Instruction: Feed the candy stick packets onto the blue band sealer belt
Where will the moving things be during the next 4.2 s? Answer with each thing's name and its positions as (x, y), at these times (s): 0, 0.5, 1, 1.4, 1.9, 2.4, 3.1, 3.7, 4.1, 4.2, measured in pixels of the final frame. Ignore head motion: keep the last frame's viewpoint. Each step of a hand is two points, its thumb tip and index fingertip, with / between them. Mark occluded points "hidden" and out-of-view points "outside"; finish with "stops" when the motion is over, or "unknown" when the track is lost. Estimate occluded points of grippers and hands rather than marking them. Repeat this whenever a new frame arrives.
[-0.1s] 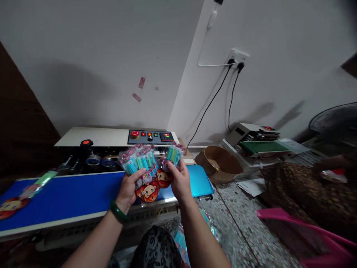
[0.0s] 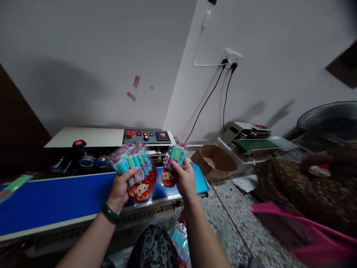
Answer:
blue candy stick packet: (170, 165) (179, 175) (154, 178) (154, 178) (154, 178) hidden hidden hidden hidden hidden
blue candy stick packet: (180, 158) (186, 171) (177, 174) (157, 187) (157, 187) (157, 187) hidden hidden hidden hidden
blue candy stick packet: hidden hidden hidden hidden (155, 166) (171, 169) (170, 173) (128, 180) (63, 190) (63, 190)
blue candy stick packet: hidden hidden hidden hidden (162, 158) (184, 162) (177, 167) (113, 183) stops
left hand: (139, 168)/(138, 164) (135, 168)/(133, 167) (131, 168)/(129, 168) (138, 169)/(136, 161) (144, 170)/(144, 168) (145, 170)/(144, 164) (139, 168)/(138, 166) (139, 168)/(137, 164) (144, 168)/(143, 161) (145, 169)/(143, 162)
right hand: (173, 162)/(174, 157) (177, 170)/(182, 169) (174, 168)/(177, 168) (163, 160)/(164, 163) (167, 159)/(168, 162) (179, 162)/(181, 156) (173, 165)/(175, 164) (168, 158)/(171, 163) (145, 175)/(153, 171) (148, 172)/(155, 170)

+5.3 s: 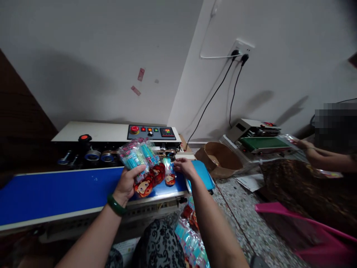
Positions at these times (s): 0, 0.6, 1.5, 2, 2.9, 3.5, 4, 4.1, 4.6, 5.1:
bunch of candy stick packets: (141, 167) (148, 169) (146, 168) (145, 170) (143, 168) (145, 171) (142, 168) (142, 168) (144, 169) (152, 172)
blue candy stick packet: (169, 172) (116, 178) hidden hidden hidden hidden hidden hidden hidden hidden
green candy stick packet: hidden (168, 159) (170, 170) (141, 171) (32, 174) hidden hidden hidden hidden hidden
blue candy stick packet: hidden hidden hidden (162, 167) (182, 172) (143, 176) (91, 183) (91, 183) (91, 183) hidden
blue candy stick packet: hidden hidden hidden hidden hidden (161, 168) (182, 171) (182, 171) (166, 170) (166, 170)
left hand: (146, 165)/(144, 156) (153, 168)/(152, 158) (149, 167)/(149, 159) (152, 168)/(152, 158) (148, 166)/(146, 158) (154, 169)/(153, 160) (148, 166)/(147, 158) (148, 166)/(146, 158) (148, 167)/(147, 158) (155, 170)/(155, 161)
right hand: (173, 161)/(176, 160) (173, 157)/(173, 157) (173, 160)/(175, 162) (166, 164)/(161, 158) (179, 164)/(181, 165) (163, 163)/(158, 158) (184, 161)/(182, 161) (182, 164)/(182, 163) (171, 160)/(172, 162) (170, 162)/(164, 162)

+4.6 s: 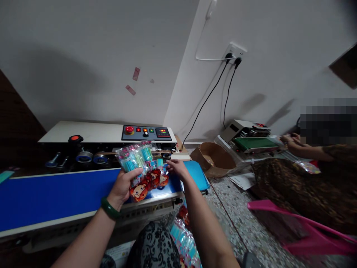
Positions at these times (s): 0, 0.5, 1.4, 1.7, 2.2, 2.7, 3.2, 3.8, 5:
bunch of candy stick packets: (139, 170) (147, 173) (144, 174) (139, 172) (135, 171) (130, 169) (141, 174) (141, 172) (143, 173)
blue candy stick packet: hidden hidden (169, 172) (177, 173) (157, 175) (157, 175) (157, 175) hidden hidden
green candy stick packet: hidden (164, 161) (180, 162) (185, 166) (176, 171) (150, 177) (150, 177) (150, 177) hidden
blue candy stick packet: hidden hidden hidden hidden hidden hidden (157, 172) (174, 172) (48, 190)
left hand: (144, 169)/(143, 159) (150, 171)/(150, 162) (152, 169)/(151, 166) (146, 167)/(144, 163) (144, 166)/(141, 162) (139, 163)/(136, 158) (149, 169)/(148, 165) stops
right hand: (166, 160)/(167, 162) (166, 163)/(160, 163) (176, 165)/(176, 162) (181, 166)/(181, 166) (174, 165)/(174, 166) (164, 162)/(166, 165) (159, 167)/(157, 168) (171, 166)/(175, 166) (179, 167)/(180, 166)

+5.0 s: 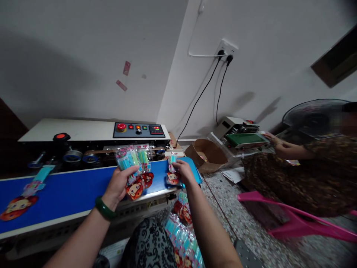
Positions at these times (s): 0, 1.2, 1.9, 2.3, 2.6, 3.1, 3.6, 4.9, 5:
bunch of candy stick packets: (136, 170) (138, 171) (138, 173) (136, 174) (141, 175) (140, 174) (143, 179) (140, 178) (138, 176)
blue candy stick packet: (172, 170) (72, 185) hidden hidden hidden hidden hidden hidden hidden
green candy stick packet: hidden (165, 166) (101, 178) (101, 178) (101, 178) hidden hidden hidden hidden
green candy stick packet: hidden hidden (171, 168) (143, 171) (116, 173) (116, 173) hidden hidden hidden
green candy stick packet: hidden hidden hidden (150, 170) (165, 169) (155, 170) (155, 170) hidden hidden
left hand: (140, 167)/(138, 162) (144, 167)/(142, 163) (144, 167)/(142, 162) (147, 169)/(147, 163) (147, 168)/(145, 163) (147, 167)/(146, 162) (153, 174)/(153, 167) (151, 170)/(151, 168) (149, 168)/(147, 166)
right hand: (172, 163)/(173, 162) (165, 160)/(167, 160) (169, 164)/(172, 165) (156, 164)/(154, 161) (165, 163)/(165, 162) (163, 156)/(163, 156) (159, 158)/(158, 159) (158, 171)/(156, 167) (165, 167)/(166, 165)

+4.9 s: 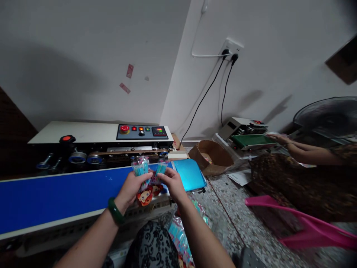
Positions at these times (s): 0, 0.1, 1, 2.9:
blue candy stick packet: (160, 178) (167, 177) hidden hidden
green candy stick packet: hidden hidden (155, 177) (20, 193)
left hand: (154, 172)/(153, 170) (151, 170)/(150, 168) (151, 170)/(150, 165) (146, 165)/(145, 166)
right hand: (160, 173)/(159, 169) (168, 169)/(169, 167) (156, 171)/(155, 167) (168, 159)/(171, 161)

